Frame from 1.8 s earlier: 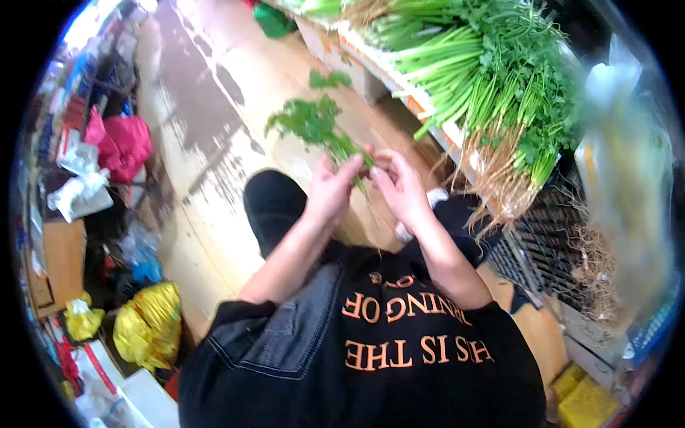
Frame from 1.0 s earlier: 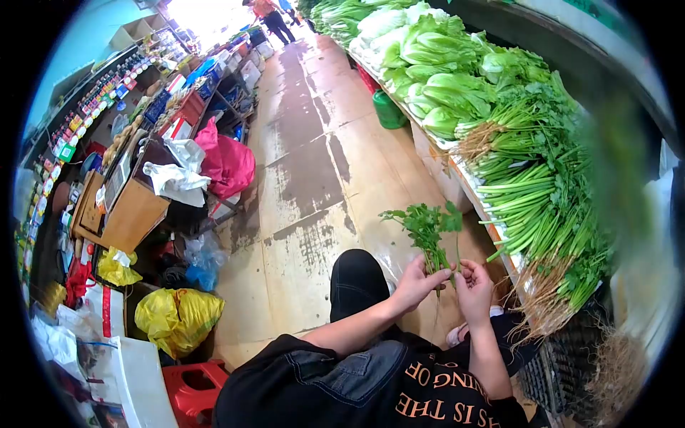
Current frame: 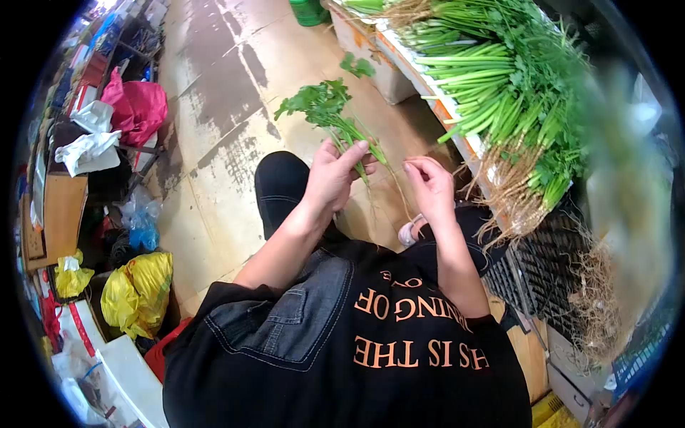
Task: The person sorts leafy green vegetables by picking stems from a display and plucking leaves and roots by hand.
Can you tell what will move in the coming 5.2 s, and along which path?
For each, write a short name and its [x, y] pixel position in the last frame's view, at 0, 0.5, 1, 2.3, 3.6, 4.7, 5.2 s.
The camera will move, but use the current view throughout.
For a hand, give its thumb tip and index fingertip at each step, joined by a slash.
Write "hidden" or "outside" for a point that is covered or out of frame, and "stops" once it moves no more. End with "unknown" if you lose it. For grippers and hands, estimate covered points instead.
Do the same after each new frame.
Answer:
small bunch of cilantro: [334, 118] [350, 126] [352, 114] outside hidden hidden hidden
left hand: [363, 142]/[364, 135] [371, 151]/[372, 143] [365, 141]/[367, 130] [402, 40]/[394, 10] outside [516, 137]/[515, 107] [514, 127]/[518, 106]
right hand: [408, 166]/[408, 163] [395, 159]/[393, 157] [393, 166]/[386, 167] [388, 190]/[384, 180] [394, 199]/[394, 192] [390, 199]/[388, 194] [397, 203]/[395, 196]

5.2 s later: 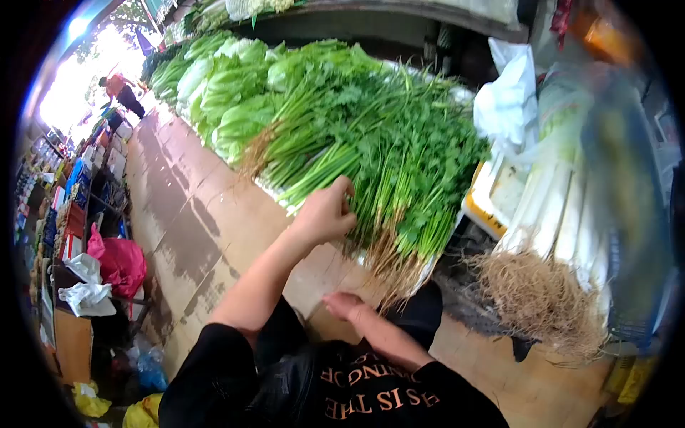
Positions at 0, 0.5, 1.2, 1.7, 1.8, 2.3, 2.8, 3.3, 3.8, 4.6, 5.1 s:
long cilantro sprig with root: hidden hidden hidden hidden hidden [382, 143] [314, 102] [211, 225] [249, 234] [231, 261] [224, 253]
left hand: [349, 215]/[347, 195] [355, 231]/[342, 218] [379, 214]/[368, 196] [362, 202]/[365, 191] [359, 204]/[363, 192] [361, 178]/[367, 175] [270, 181]/[301, 152] [228, 283]/[230, 260] [258, 292]/[265, 279] [255, 290]/[258, 278] [256, 280]/[263, 265]
right hand: [329, 308]/[327, 303] [334, 306]/[331, 302] [331, 306]/[328, 299] [334, 306]/[330, 298] [334, 307]/[331, 299] [334, 307]/[331, 298] [335, 307]/[332, 299] [296, 298]/[293, 292] [257, 285]/[254, 279] [272, 293]/[272, 282] [275, 283]/[275, 279]

